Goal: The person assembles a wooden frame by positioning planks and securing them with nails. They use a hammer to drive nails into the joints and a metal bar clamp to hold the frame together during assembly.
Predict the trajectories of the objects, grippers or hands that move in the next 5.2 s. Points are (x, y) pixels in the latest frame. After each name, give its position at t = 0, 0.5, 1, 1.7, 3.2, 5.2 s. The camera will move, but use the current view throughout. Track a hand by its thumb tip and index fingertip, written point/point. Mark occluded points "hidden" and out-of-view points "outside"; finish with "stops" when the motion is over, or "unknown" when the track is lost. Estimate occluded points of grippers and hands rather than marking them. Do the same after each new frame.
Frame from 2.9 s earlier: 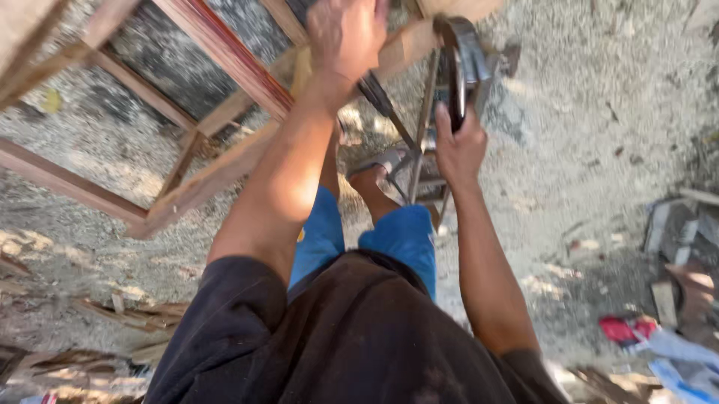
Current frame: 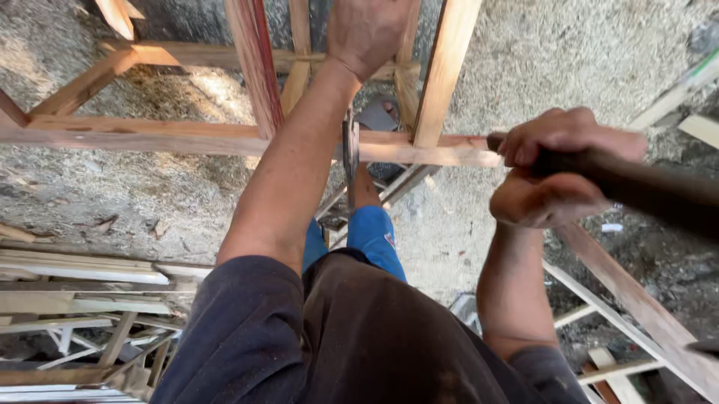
claw hammer with black handle: (629, 185) (515, 68) (494, 67) (376, 133) (208, 115) (288, 172)
right hand: (548, 145)/(512, 129) (487, 94)/(500, 71) (489, 71)/(466, 87) (330, 156)/(335, 161) (219, 154)/(228, 137) (276, 196)/(292, 179)

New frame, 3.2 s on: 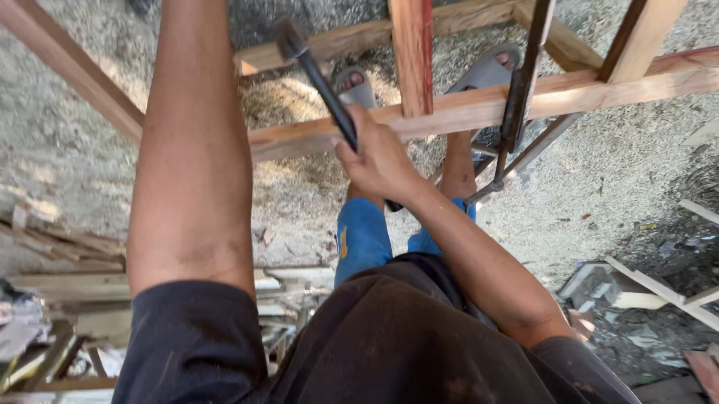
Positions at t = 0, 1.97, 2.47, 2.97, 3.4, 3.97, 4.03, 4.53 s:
claw hammer with black handle: (333, 105) (433, 150) (509, 17) (609, 12) (634, 49) outside outside (485, 162)
right hand: (348, 146)/(355, 126) (425, 181)/(435, 158) (482, 70)/(483, 58) (530, 87)/(499, 39) (531, 28)/outside outside (522, 2)/(496, 33) (482, 186)/(450, 196)

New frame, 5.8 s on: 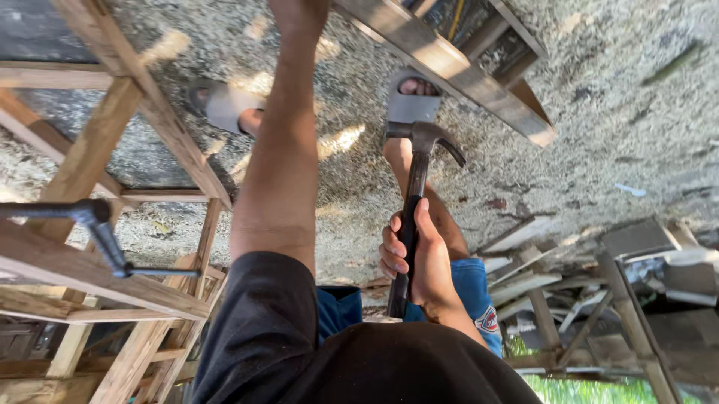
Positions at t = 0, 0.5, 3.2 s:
claw hammer with black handle: (415, 200) (382, 191) (11, 321)
right hand: (428, 201)/(397, 228) (394, 190)/(371, 219) (73, 340)/(104, 324)

